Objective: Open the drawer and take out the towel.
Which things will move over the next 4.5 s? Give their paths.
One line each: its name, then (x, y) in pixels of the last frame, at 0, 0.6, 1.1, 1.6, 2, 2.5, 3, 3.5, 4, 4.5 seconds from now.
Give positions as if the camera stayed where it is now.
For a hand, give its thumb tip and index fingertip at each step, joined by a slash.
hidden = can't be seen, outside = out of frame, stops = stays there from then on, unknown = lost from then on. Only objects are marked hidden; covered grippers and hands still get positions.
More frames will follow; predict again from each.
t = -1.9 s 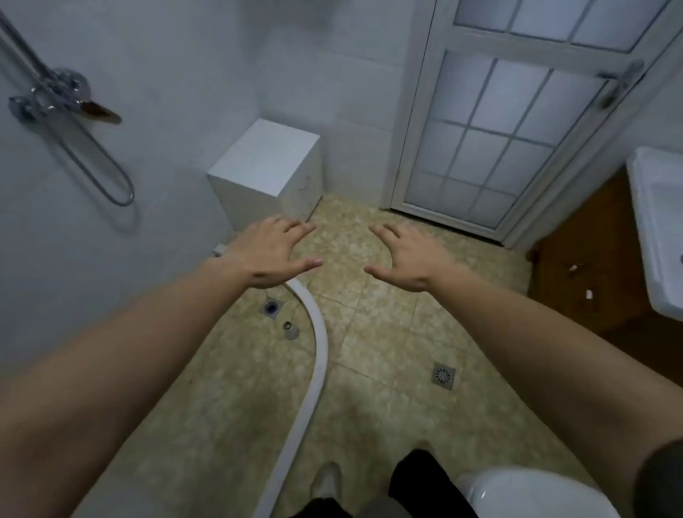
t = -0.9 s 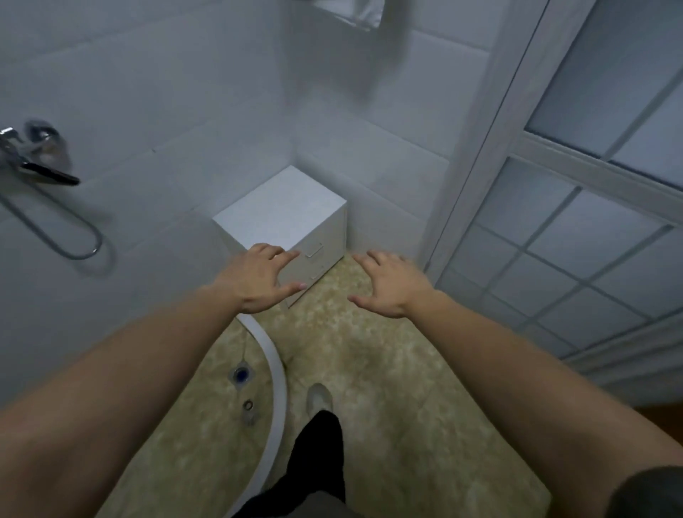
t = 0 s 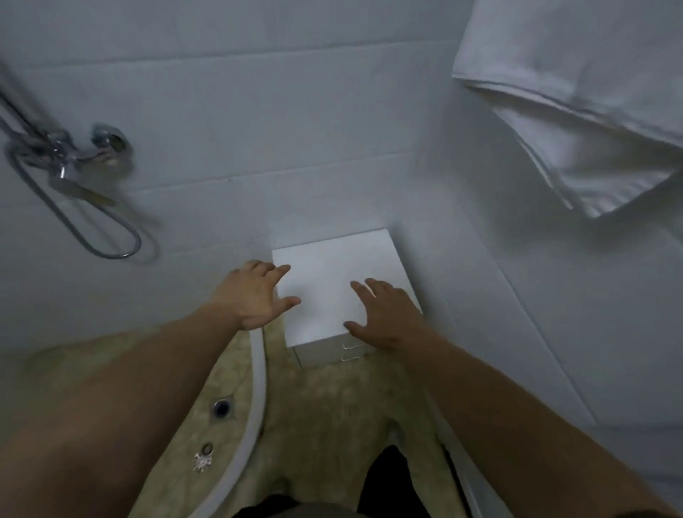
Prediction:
white cabinet drawer: (347, 344) (347, 344) (347, 344) (353, 335) (353, 336) (362, 359) stops
white hand towel: hidden hidden hidden hidden hidden (363, 343) (363, 343) (360, 352) (355, 365) (355, 360)
crumpled white towel: hidden hidden hidden hidden hidden (349, 346) (349, 346) (354, 352) (350, 365) (351, 354)
left hand: (296, 295)/(285, 262) (335, 293)/(322, 269) (328, 321)/(318, 301) (338, 314)/(328, 295) (339, 312)/(330, 293) (338, 311)/(330, 293) (336, 323)/(329, 306) (350, 366)/(348, 344) (356, 383)/(342, 345) (356, 357)/(349, 342)
right hand: (346, 321)/(356, 278) (348, 303)/(352, 276) (342, 357)/(345, 343) (340, 359)/(345, 340) (340, 360)/(344, 341) (349, 394)/(354, 379) (352, 391)/(359, 390) (362, 365)/(362, 334) (357, 370)/(352, 340) (358, 361)/(354, 338)

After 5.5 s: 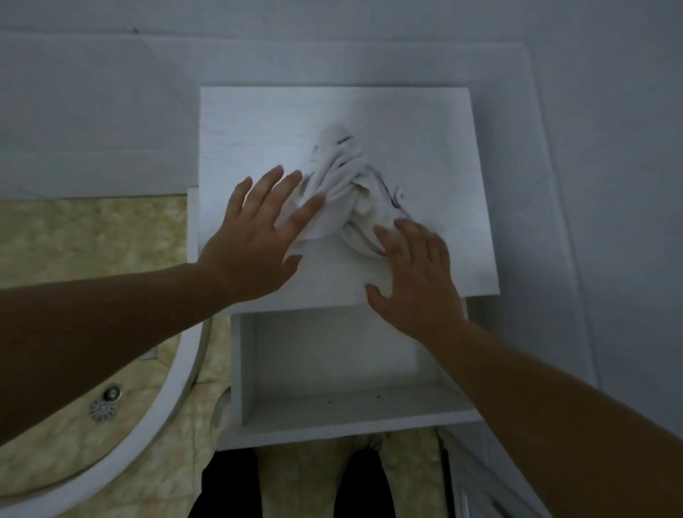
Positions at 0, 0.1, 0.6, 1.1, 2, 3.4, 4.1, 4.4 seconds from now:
white cabinet drawer: (347, 379) (347, 379) (355, 393) (356, 361) (345, 313) stops
white hand towel: (357, 198) (357, 198) (357, 198) (357, 198) (355, 204) (360, 186) outside hidden
crumpled white towel: (333, 187) (333, 187) (333, 187) (333, 187) (325, 190) (354, 172) hidden hidden
left hand: (303, 255)/(314, 189) (290, 274)/(304, 212) (304, 291)/(298, 243) (309, 291)/(304, 243) (289, 259)/(282, 223) (346, 199)/(346, 155) unknown
right hand: (366, 286)/(382, 227) (375, 327)/(387, 273) (355, 436)/(354, 364) (356, 391)/(355, 317) (372, 286)/(388, 246) (381, 239)/(396, 196) unknown

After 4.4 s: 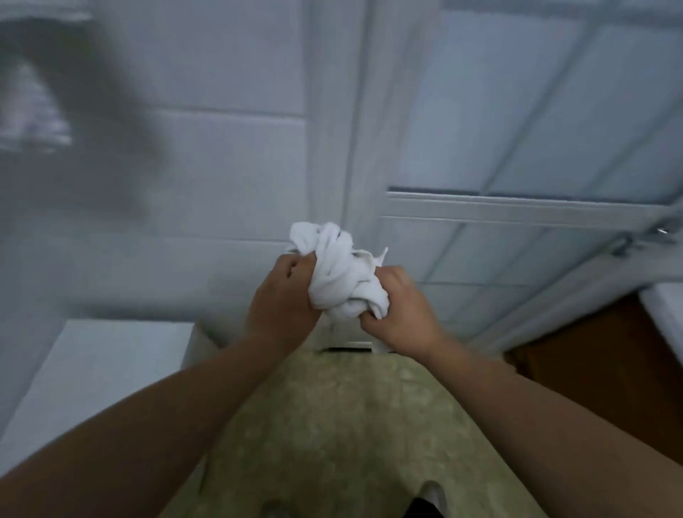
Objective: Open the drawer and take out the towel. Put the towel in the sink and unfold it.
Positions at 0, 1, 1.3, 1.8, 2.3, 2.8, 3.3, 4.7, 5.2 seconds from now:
white hand towel: (341, 274) outside outside outside outside outside outside outside outside
crumpled white towel: (331, 269) outside outside outside outside outside outside outside outside
left hand: (320, 310)/(313, 265) outside outside outside outside outside outside outside outside
right hand: (364, 313)/(359, 285) outside outside outside outside outside outside outside outside

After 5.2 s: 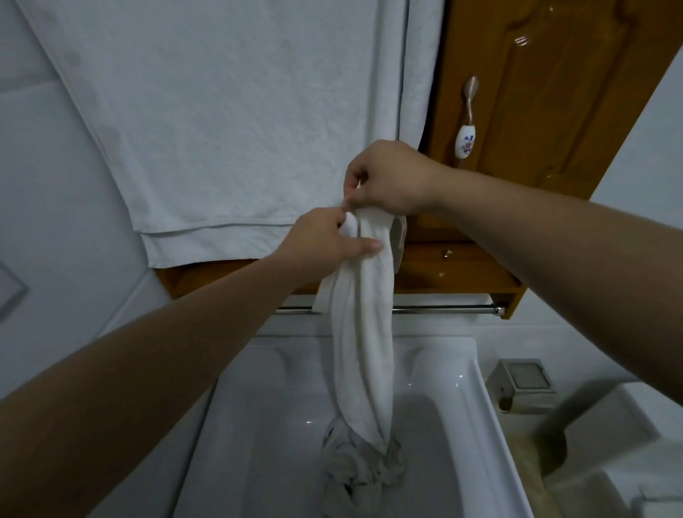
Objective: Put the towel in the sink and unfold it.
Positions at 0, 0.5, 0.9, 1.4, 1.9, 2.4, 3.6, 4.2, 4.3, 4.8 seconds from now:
white hand towel: (363, 320) (355, 305) (331, 306) (342, 325) (350, 338) (362, 333) (371, 325) (360, 331) (364, 332) (351, 311)
left hand: (381, 241)/(358, 240) (368, 183)/(365, 201) (328, 151)/(325, 165) (303, 225)/(304, 234) (294, 241)/(297, 241) (326, 224)/(320, 248) (353, 234)/(350, 215) (378, 249)/(376, 253) (365, 243)/(367, 247) (290, 220)/(288, 225)
right hand: (342, 202)/(350, 200) (344, 137)/(349, 170) (337, 239)/(332, 237) (371, 248)/(364, 250) (374, 274)/(373, 284) (381, 256)/(382, 270) (374, 250)/(370, 251) (380, 246)/(375, 245) (382, 255)/(380, 256) (409, 306)/(419, 304)

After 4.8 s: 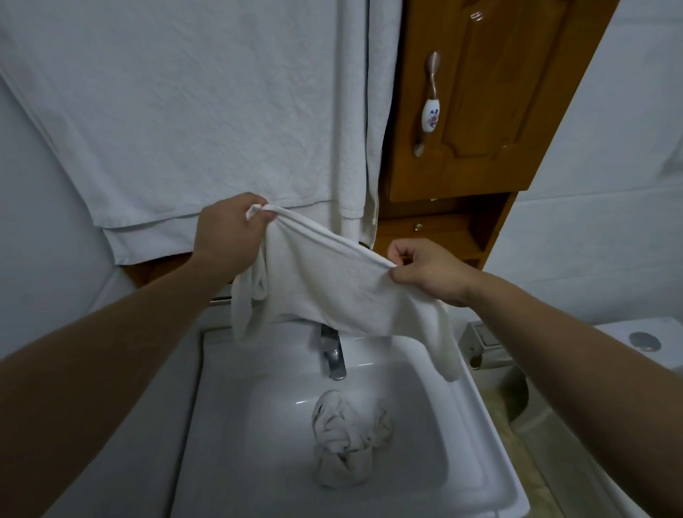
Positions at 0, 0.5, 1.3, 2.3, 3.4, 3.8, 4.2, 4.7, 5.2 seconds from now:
white hand towel: (336, 286) (317, 302) (318, 308) (336, 325) (347, 320) (358, 319) (364, 322) (363, 307) (376, 314)
left hand: (268, 203)/(265, 208) (228, 202)/(227, 207) (220, 213)/(216, 215) (331, 222)/(345, 216) (341, 237)/(340, 215) (339, 256)/(316, 268) (335, 274)/(329, 270) (339, 291)/(334, 283) (349, 295)/(347, 296)
right hand: (390, 277)/(400, 273) (378, 274)/(374, 272) (399, 246)/(396, 243) (345, 230)/(339, 233) (337, 229)/(340, 231) (329, 232)/(331, 231) (340, 223)/(336, 222) (349, 218)/(345, 216) (361, 219)/(354, 217)

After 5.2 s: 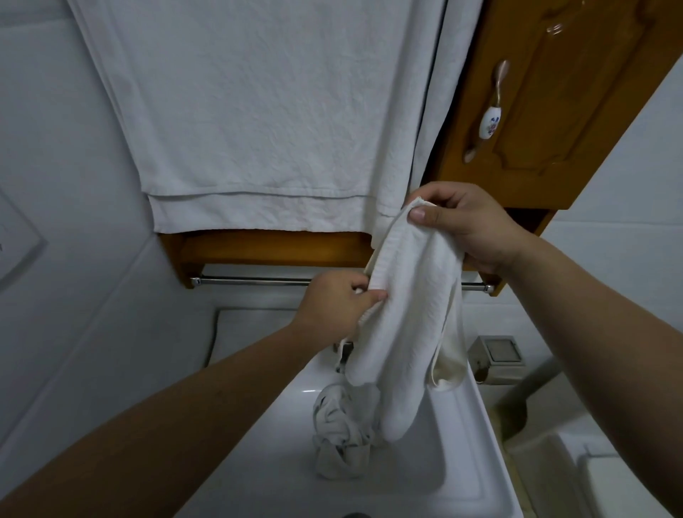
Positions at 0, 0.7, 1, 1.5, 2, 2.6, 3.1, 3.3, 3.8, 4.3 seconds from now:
white hand towel: (411, 310) (408, 299) (398, 304) (413, 297) (396, 309) (366, 320) (340, 318) (342, 318) (348, 336) (349, 351)
left hand: (383, 288)/(380, 290) (356, 300)/(357, 284) (340, 298)/(349, 286) (347, 322)/(350, 315) (318, 309)/(330, 308) (316, 282)/(322, 281) (336, 272)/(344, 276) (341, 270)/(348, 275) (347, 276)/(359, 286) (329, 262)/(345, 274)
right hand: (413, 215)/(404, 212) (428, 211)/(421, 210) (431, 200)/(426, 203) (433, 199)/(428, 201) (431, 207)/(423, 208) (414, 214)/(416, 221) (348, 288)/(344, 282) (343, 311)/(341, 303) (353, 303)/(349, 291) (355, 298)/(343, 296)

